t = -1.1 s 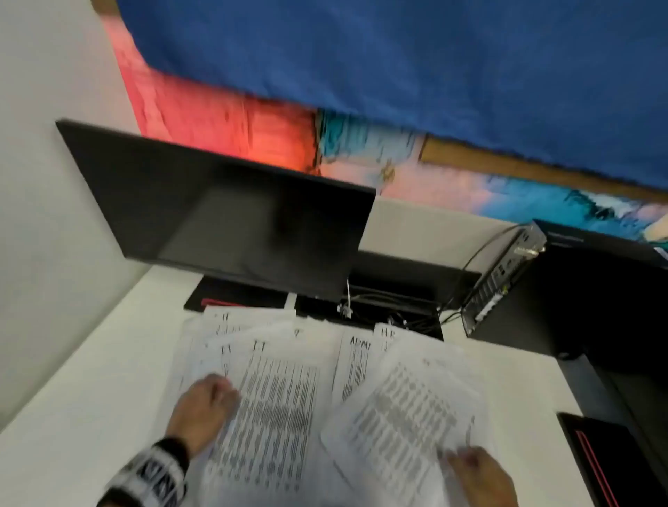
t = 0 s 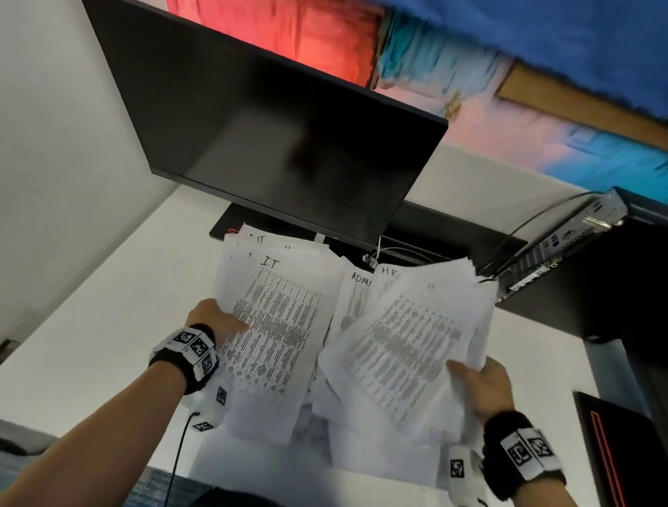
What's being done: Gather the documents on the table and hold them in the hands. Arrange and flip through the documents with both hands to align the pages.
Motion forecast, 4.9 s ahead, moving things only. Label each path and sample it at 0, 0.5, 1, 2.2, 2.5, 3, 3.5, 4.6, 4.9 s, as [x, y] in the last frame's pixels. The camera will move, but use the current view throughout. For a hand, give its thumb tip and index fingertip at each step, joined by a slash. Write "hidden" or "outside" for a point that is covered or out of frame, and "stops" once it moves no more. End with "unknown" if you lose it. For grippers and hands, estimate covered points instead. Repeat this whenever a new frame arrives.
stack of printed white documents: [350, 350] [384, 330] [363, 361] [396, 254] [415, 200] [383, 259] [346, 219] [336, 288] [337, 273]
left hand: [250, 330]/[229, 324] [285, 312]/[259, 308] [318, 334]/[308, 323] [321, 248]/[326, 243] [302, 292]/[291, 215] [334, 244]/[315, 212] [296, 222]/[289, 205] [273, 261]/[254, 239] [276, 246]/[269, 246]
right hand: [448, 362]/[452, 360] [470, 338]/[466, 336] [408, 389]/[410, 385] [407, 292]/[403, 282] [438, 258]/[439, 245] [402, 291]/[413, 273] [395, 313]/[422, 313] [399, 309]/[412, 287] [391, 294]/[399, 282]

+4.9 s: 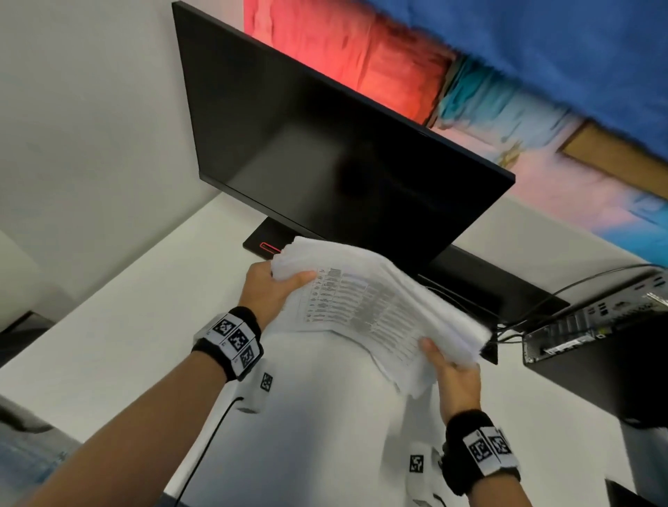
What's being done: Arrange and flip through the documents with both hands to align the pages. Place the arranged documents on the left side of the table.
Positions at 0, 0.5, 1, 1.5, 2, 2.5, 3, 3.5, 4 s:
stack of printed white documents: [371, 310] [372, 314] [371, 309] [376, 295] [361, 308] [367, 302] [374, 289] [379, 305] [355, 314]
left hand: [314, 274]/[306, 271] [306, 229]/[290, 244] [311, 224]/[300, 240] [312, 271]/[288, 244] [313, 282]/[288, 256] [294, 228]/[287, 229] [319, 259]/[298, 244] [314, 259]/[308, 266] [347, 229]/[322, 221]
right hand: [424, 342]/[434, 330] [430, 344]/[487, 310] [431, 350]/[457, 321] [434, 335]/[453, 314] [421, 353]/[430, 328] [433, 337]/[453, 308] [427, 321]/[438, 302] [440, 334]/[476, 309] [398, 309]/[391, 297]

